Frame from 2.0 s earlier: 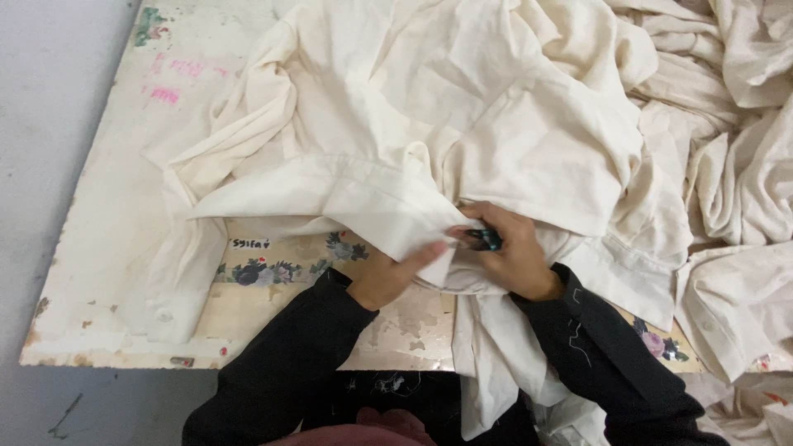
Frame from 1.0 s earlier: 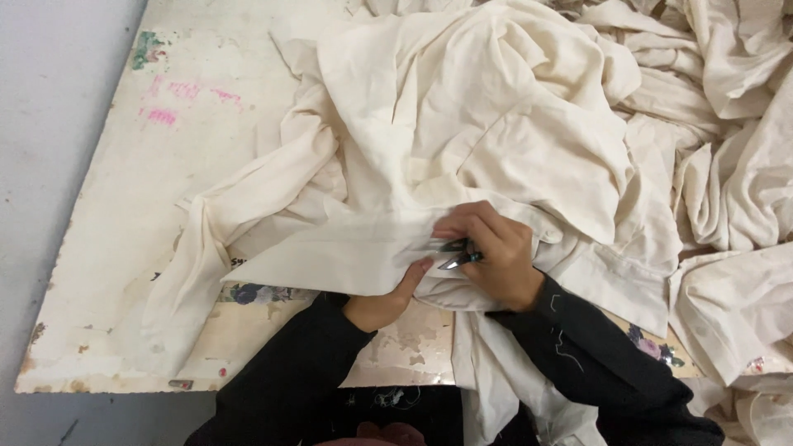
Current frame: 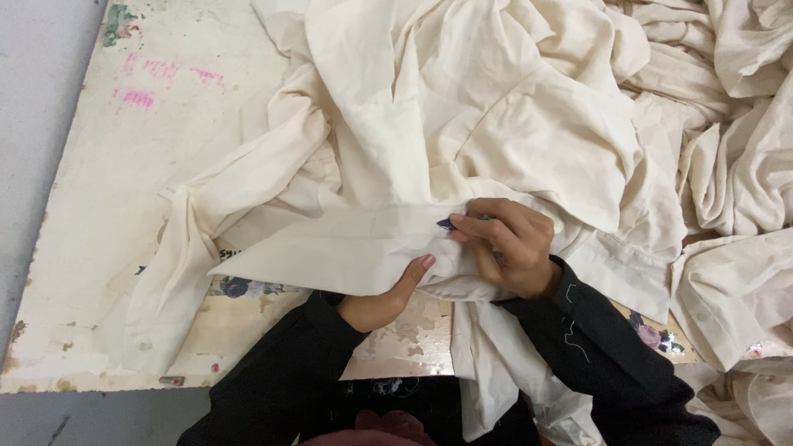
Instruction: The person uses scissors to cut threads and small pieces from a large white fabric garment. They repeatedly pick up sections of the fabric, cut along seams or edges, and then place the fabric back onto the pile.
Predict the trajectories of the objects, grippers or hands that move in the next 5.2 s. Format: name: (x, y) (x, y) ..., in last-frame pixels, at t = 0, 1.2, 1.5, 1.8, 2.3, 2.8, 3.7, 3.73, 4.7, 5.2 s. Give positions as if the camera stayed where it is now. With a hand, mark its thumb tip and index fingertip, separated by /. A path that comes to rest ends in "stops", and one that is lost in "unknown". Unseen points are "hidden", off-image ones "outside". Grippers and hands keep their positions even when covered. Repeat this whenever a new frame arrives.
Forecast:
black and teal thread snips: (456, 224) (462, 230) (508, 211) (527, 188) (648, 183) (698, 202) (615, 206) (612, 209) (662, 140) (743, 112)
white collared shirt: (428, 155) (432, 155) (429, 154) (429, 137) (493, 126) (497, 137) (482, 145) (484, 146) (500, 142) (497, 136)
left hand: (439, 262)/(426, 237) (432, 259)/(425, 235) (417, 258)/(424, 234) (321, 170)/(323, 153) (467, 189)/(499, 152) (523, 200)/(509, 132) (480, 235)/(487, 172) (482, 236)/(486, 178) (249, 148)/(352, 41) (449, 189)/(422, 96)
right hand: (454, 228)/(454, 218) (454, 236)/(453, 221) (473, 221)/(493, 189) (485, 177)/(495, 167) (572, 135)/(604, 94) (640, 174)/(608, 183) (581, 215)/(602, 166) (574, 215)/(600, 171) (591, 159)/(602, 124) (686, 59)/(705, 44)

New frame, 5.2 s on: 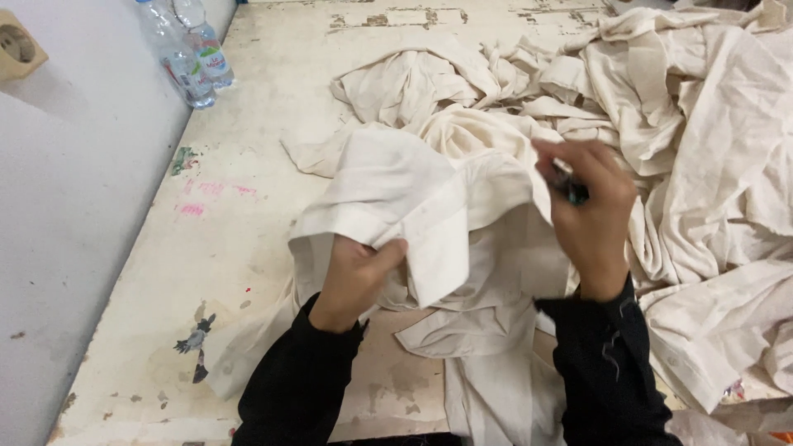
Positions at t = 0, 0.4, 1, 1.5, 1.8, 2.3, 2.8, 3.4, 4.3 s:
black and teal thread snips: (569, 186) (473, 300) (465, 279) (529, 222) (515, 213) (549, 190) (490, 209) (519, 209) (520, 204)
white collared shirt: (434, 211) (430, 215) (427, 212) (440, 203) (440, 207) (433, 213) (420, 219) (442, 221) (447, 224)
left hand: (408, 247)/(387, 190) (390, 244)/(393, 181) (388, 222)/(413, 171) (383, 211)/(409, 246) (437, 220)/(437, 219) (379, 197)/(374, 184) (294, 168)/(323, 191) (455, 232)/(452, 257) (442, 236)/(438, 195)
right hand: (532, 160)/(533, 152) (423, 315)/(424, 267) (431, 254)/(431, 254) (491, 202)/(478, 219) (463, 220)/(476, 206) (512, 190)/(515, 212) (462, 218)/(462, 208) (470, 221)/(469, 219) (476, 208)/(470, 199)

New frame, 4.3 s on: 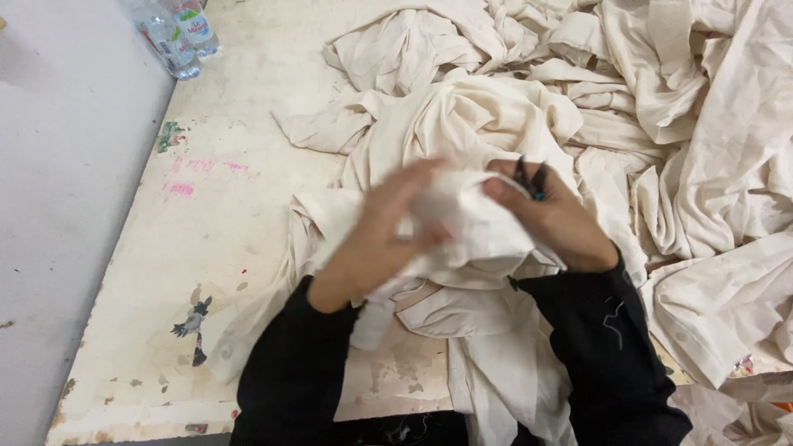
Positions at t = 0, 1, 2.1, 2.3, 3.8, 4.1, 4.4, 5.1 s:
black and teal thread snips: (532, 181) (531, 208) (525, 239) (567, 203) (533, 192) (540, 195) (496, 261) (734, 115)
white collared shirt: (452, 204) (454, 199) (454, 195) (462, 194) (444, 197) (439, 196) (437, 199) (464, 167)
left hand: (447, 218)/(443, 173) (466, 229)/(463, 185) (464, 231)/(452, 226) (467, 237)/(452, 236) (444, 211)/(440, 219) (414, 205)/(413, 220) (418, 199)/(419, 213) (324, 208)/(319, 225)
right hand: (484, 185)/(476, 175) (478, 213)/(477, 210) (474, 213)/(475, 215) (512, 207)/(511, 207) (483, 187)/(485, 184) (480, 182)/(490, 169) (445, 264)/(449, 262) (695, 88)/(692, 106)

